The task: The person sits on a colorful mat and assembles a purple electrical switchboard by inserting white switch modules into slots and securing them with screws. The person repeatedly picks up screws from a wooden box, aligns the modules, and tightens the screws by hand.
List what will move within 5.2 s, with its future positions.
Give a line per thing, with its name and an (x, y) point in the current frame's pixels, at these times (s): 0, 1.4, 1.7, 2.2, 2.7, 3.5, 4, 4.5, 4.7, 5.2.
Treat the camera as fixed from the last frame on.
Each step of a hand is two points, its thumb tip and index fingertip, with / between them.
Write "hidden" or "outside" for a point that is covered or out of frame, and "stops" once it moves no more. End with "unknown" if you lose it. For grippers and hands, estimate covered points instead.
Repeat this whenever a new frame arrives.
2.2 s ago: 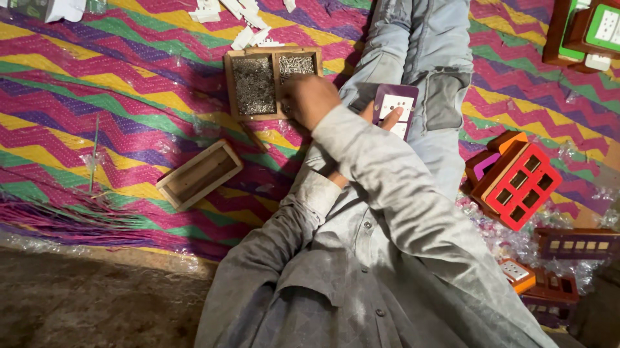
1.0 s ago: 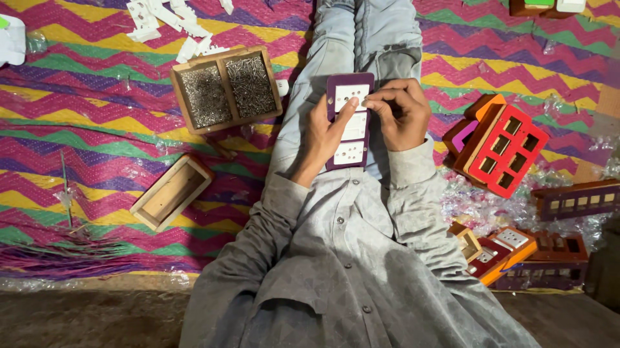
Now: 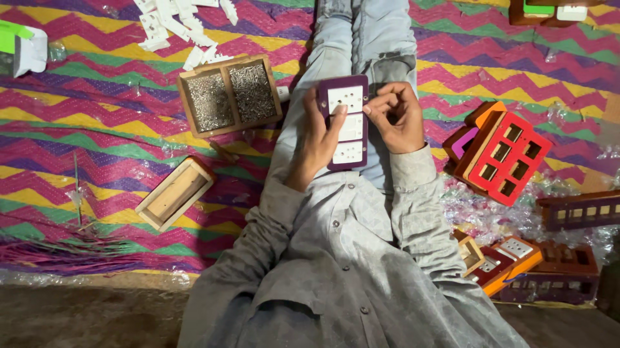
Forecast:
purple switchboard panel with white modules: (346, 124) (306, 155) (44, 102) (108, 139) (141, 127) (213, 123) (341, 66) (327, 61) stops
left hand: (342, 106)/(320, 82) (291, 179)/(294, 116) (61, 153)/(47, 99) (107, 173)/(144, 119) (137, 164)/(176, 115) (203, 159)/(205, 132) (317, 83)/(340, 69) (307, 81)/(337, 67) (307, 80)/(339, 67) (306, 77)/(346, 72)
right hand: (367, 107)/(380, 93) (322, 107)/(334, 95) (251, 99)/(249, 101) (226, 115)/(226, 117) (222, 114)/(221, 114) (255, 76)/(259, 71) (382, 94)/(387, 89) (364, 95)/(367, 84) (359, 96)/(358, 88) (361, 93)/(361, 84)

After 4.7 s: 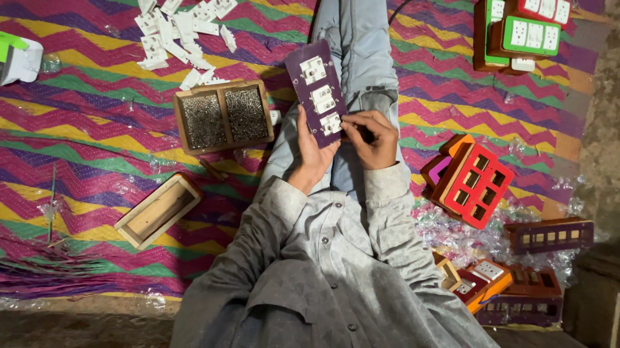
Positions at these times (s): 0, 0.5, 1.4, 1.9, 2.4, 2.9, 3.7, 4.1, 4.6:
purple switchboard panel with white modules: (318, 94) (318, 94) (311, 92) (309, 94) (308, 94) (312, 93) (370, 114) (363, 127) (339, 180)
left hand: (298, 108)/(328, 99) (297, 106)/(334, 104) (289, 106)/(324, 98) (288, 106)/(328, 100) (286, 106)/(326, 100) (297, 109)/(332, 105) (314, 116)/(329, 108) (317, 118)/(324, 107) (314, 209)/(320, 147)
right hand: (346, 125)/(346, 118) (348, 123)/(348, 115) (343, 130)/(344, 113) (343, 130)/(341, 124) (342, 130)/(340, 124) (338, 129)/(349, 113) (378, 122)/(374, 104) (413, 119)/(368, 108) (393, 123)/(344, 155)

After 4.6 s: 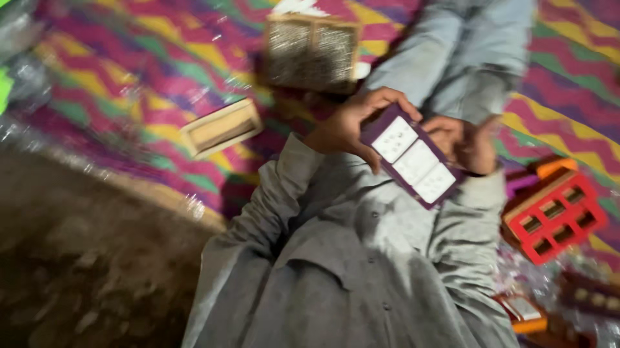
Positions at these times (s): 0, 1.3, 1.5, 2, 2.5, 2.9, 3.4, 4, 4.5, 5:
purple switchboard panel with white modules: (412, 158) (210, 136) (210, 133) (220, 129) (222, 130) (215, 125) (411, 149) (587, 217) hidden hidden
wooden switchboard housing with orange sides: (221, 128) (221, 128) (221, 128) (223, 130) (226, 131) (222, 123) (419, 149) (567, 210) (613, 152) outside
left hand: (380, 178)/(410, 115) (208, 150)/(173, 104) (223, 157)/(195, 98) (234, 149)/(219, 108) (239, 149)/(219, 105) (236, 147)/(218, 108) (421, 173)/(432, 109) (403, 190)/(412, 170) (409, 184)/(413, 167) (413, 178)/(412, 163)
right hand: (499, 115)/(422, 134) (509, 108)/(441, 96) (505, 109)/(440, 97) (508, 109)/(441, 97) (508, 110)/(444, 101) (504, 114)/(443, 106) (439, 154)/(453, 135) (583, 247)/(569, 228) unknown

